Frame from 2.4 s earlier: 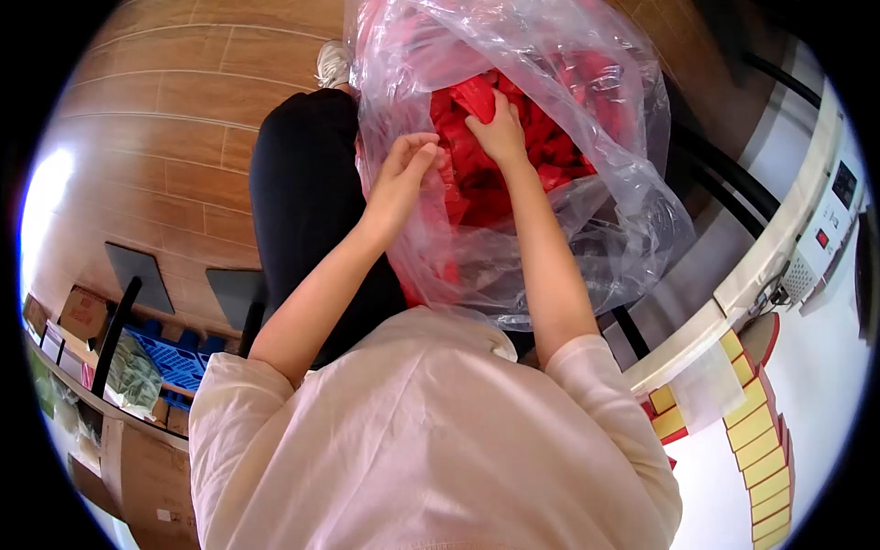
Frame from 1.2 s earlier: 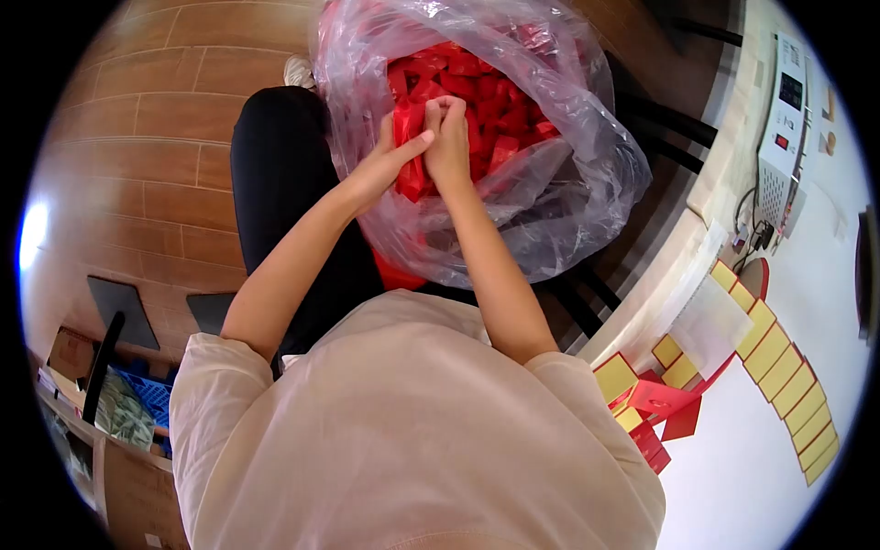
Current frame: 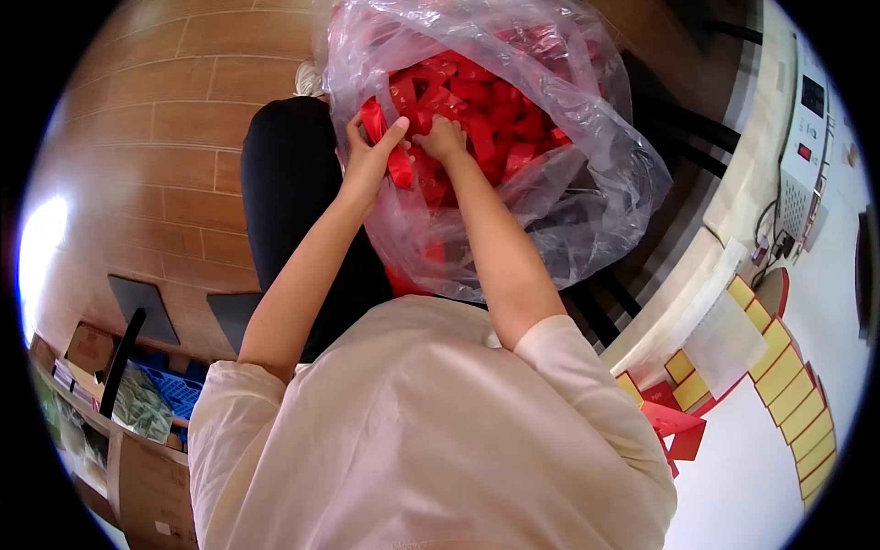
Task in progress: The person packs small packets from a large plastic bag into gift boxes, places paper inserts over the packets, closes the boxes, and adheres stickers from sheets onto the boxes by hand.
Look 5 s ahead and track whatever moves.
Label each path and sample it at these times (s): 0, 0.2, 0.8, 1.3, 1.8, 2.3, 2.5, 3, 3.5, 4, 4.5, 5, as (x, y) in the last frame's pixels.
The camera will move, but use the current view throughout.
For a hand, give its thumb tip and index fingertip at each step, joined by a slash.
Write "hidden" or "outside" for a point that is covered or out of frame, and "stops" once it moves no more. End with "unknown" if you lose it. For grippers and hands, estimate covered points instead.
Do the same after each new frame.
bunch of red packets: (386, 142) (393, 143) (412, 159) (437, 172) (457, 317) (599, 493) (631, 500) (623, 457) (609, 436) (629, 461) hidden hidden
left hand: (407, 119)/(373, 113) (413, 125)/(369, 112) (425, 134)/(388, 120) (450, 154)/(409, 114) (467, 301)/(458, 238) (583, 471)/(624, 443) (632, 495)/(659, 474) (629, 444)/(643, 426) (629, 418)/(645, 418) (600, 339)/(611, 333) (290, 200)/(295, 196) (302, 177)/(308, 173)
right hand: (411, 139)/(435, 119) (422, 138)/(441, 116) (461, 147)/(489, 129) (486, 157)/(486, 167) (480, 295)/(478, 254) (594, 474)/(622, 452) (640, 492)/(653, 478) (639, 448)/(638, 431) (627, 423)/(619, 420) (605, 450)/(611, 444) (453, 176)/(469, 163) (464, 173)/(468, 174)

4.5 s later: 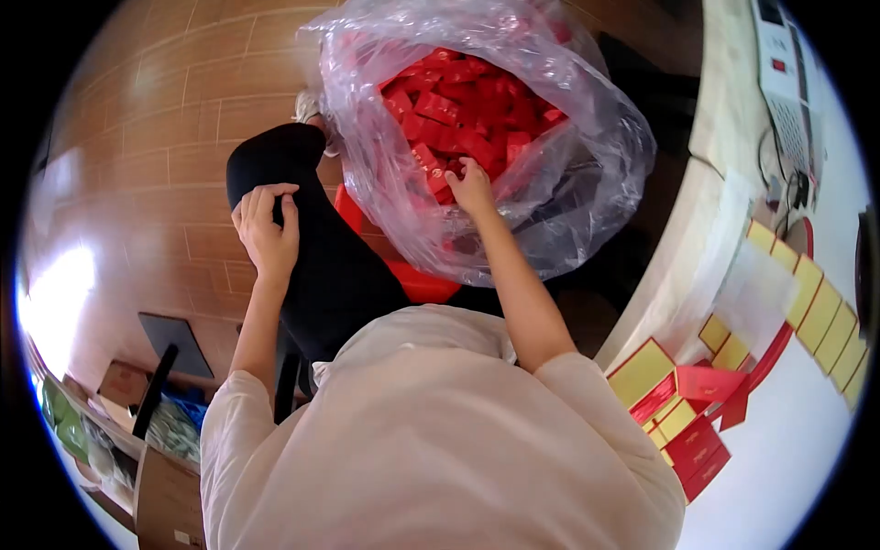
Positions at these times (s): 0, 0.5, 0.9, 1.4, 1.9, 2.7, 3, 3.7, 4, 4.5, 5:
small bunch of red packets: (432, 168) (439, 155) (444, 175) (385, 170) (402, 142) (484, 234) (550, 307) (690, 489) (686, 458) (679, 442) (673, 439)
left hand: (286, 195)/(291, 190) (296, 174)/(300, 170) (383, 189)/(362, 144) (412, 174)/(385, 150) (424, 138)/(404, 132) (511, 223)/(497, 184) (573, 291)/(562, 214) (675, 457)/(696, 444) (661, 420)/(670, 418) (659, 413)/(664, 408) (661, 410)/(667, 406)
right hand: (447, 172)/(461, 158) (457, 168)/(462, 169) (473, 194)/(475, 187) (459, 193)/(455, 191) (436, 176)/(444, 171) (516, 213)/(515, 209) (586, 280)/(598, 265) (690, 461)/(707, 474) (685, 434)/(700, 439) (669, 423)/(684, 421) (669, 414)/(683, 404)

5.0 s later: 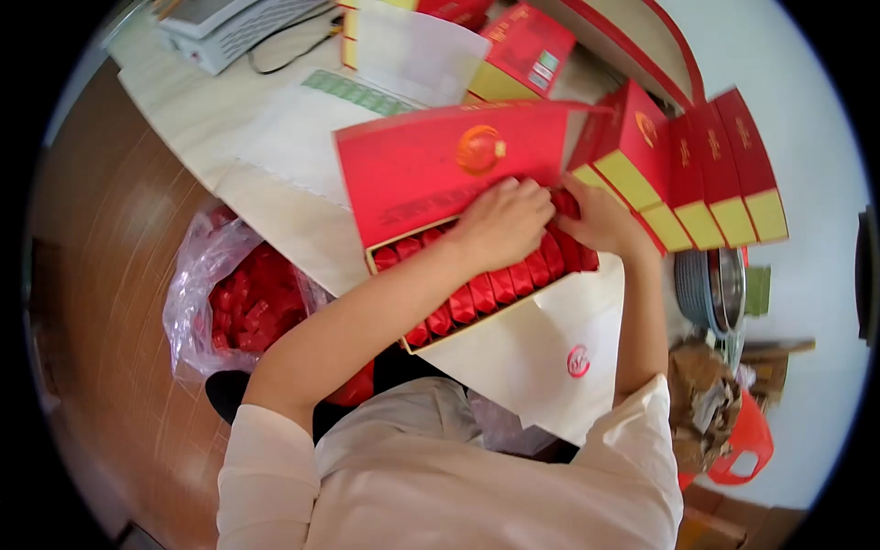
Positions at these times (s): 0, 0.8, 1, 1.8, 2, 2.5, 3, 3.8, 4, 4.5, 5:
small bunch of red packets: (573, 231) (545, 245) (545, 245) (545, 245) (545, 245) (545, 245) (545, 245) hidden hidden hidden hidden
red and gold gift box: (474, 268) (464, 261) (469, 256) (471, 250) stops
translucent paper insert with red logo: (577, 362) (577, 362) (577, 362) (577, 362) (573, 363) (572, 366) (601, 312) (490, 266) (491, 266) (495, 264) hidden
left hand: (538, 232)/(536, 220) (519, 276)/(517, 218) (506, 290)/(508, 226) (501, 273)/(508, 223) unknown
right hand: (559, 215)/(555, 185) (539, 169)/(546, 177) (541, 168)/(547, 177) (507, 416)/(536, 397) (512, 422)/(534, 408) (527, 421)/(538, 416) (560, 343)/(564, 341) (408, 345)/(407, 302) (405, 348)/(405, 302) (577, 301)/(587, 271) (579, 260)/(585, 242)

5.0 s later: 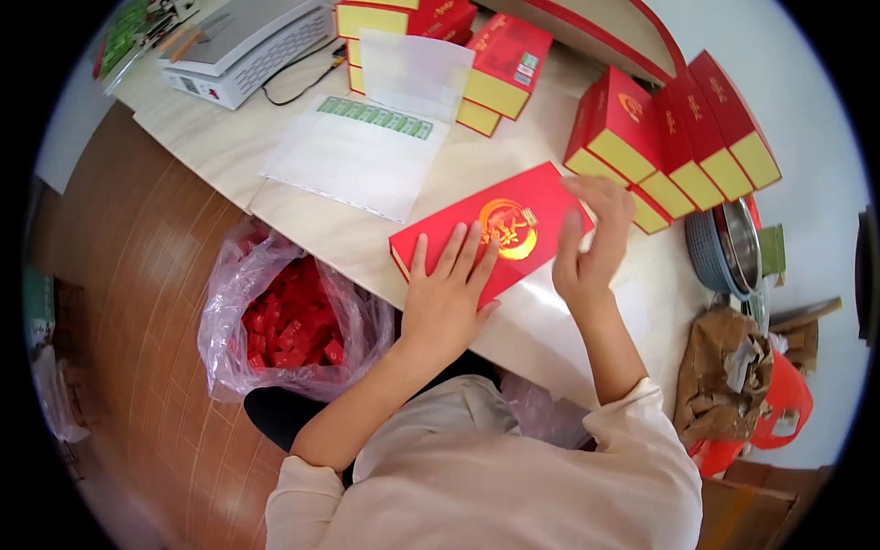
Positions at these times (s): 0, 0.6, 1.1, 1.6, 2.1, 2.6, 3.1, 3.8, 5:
sheet of white QR stickers: (414, 74) (407, 95) (354, 209) (333, 235) (323, 238) (326, 222) (340, 199) (365, 156) (365, 156)
white QR sticker: hidden hidden hidden (398, 222) (404, 221) (410, 219) (433, 193) (411, 219) (422, 233)
left hand: (494, 303)/(495, 243) (321, 233)/(344, 202) (370, 303)/(371, 231) (323, 251)/(349, 225) (324, 253)/(346, 228) (334, 254)/(352, 231) (339, 239)/(352, 220) (365, 249)/(363, 228) (382, 246)/(384, 227)
right hand: (573, 208)/(572, 187) (439, 145)/(437, 139) (407, 293)/(389, 277) (391, 256)/(401, 219) (398, 241)/(400, 226) (434, 209)/(429, 203) (444, 196)/(453, 190) (427, 218)/(432, 206) (426, 220)/(427, 219)

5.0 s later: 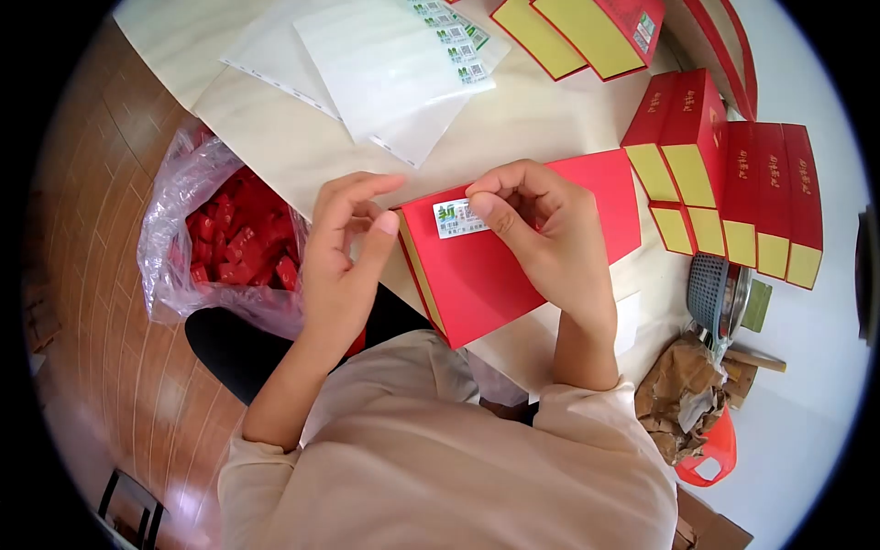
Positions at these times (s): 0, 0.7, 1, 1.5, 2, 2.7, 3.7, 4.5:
red and gold gift box: (520, 241) (520, 241) (520, 241) (520, 241) (520, 241) (530, 239) (588, 342) (513, 226)
white QR sticker: (461, 217) (434, 219) (433, 220) (432, 219) (432, 219) (439, 215) hidden hidden
left hand: (390, 218)/(398, 185) (394, 209)/(408, 195) (395, 212)/(409, 198) (403, 219)/(407, 196) (424, 226)/(414, 199) (422, 185)/(446, 194) (396, 489)/(428, 410) (429, 102)/(445, 77)
right hand: (475, 202)/(473, 197) (455, 201)/(456, 196) (455, 202)/(453, 197) (453, 201)/(452, 196) (466, 180)/(476, 161) (521, 150)/(530, 156) (523, 456)/(675, 451) (522, 81)/(533, 53)

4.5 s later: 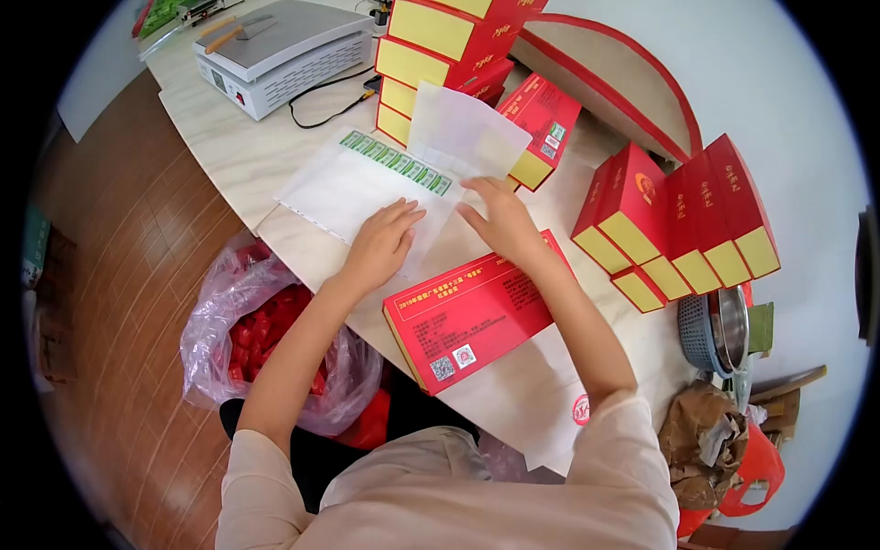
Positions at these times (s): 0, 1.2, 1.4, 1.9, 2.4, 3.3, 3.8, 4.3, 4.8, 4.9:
green sticker: (440, 186) (440, 186) (440, 187) (441, 182) (439, 169) (492, 326) (495, 337) stops
right hand: (464, 209)/(469, 187) (434, 196)/(443, 183) (434, 199)/(442, 186) (434, 195)/(439, 187) (451, 164)/(454, 164) (489, 327)/(492, 315) (494, 334)/(494, 328) stops

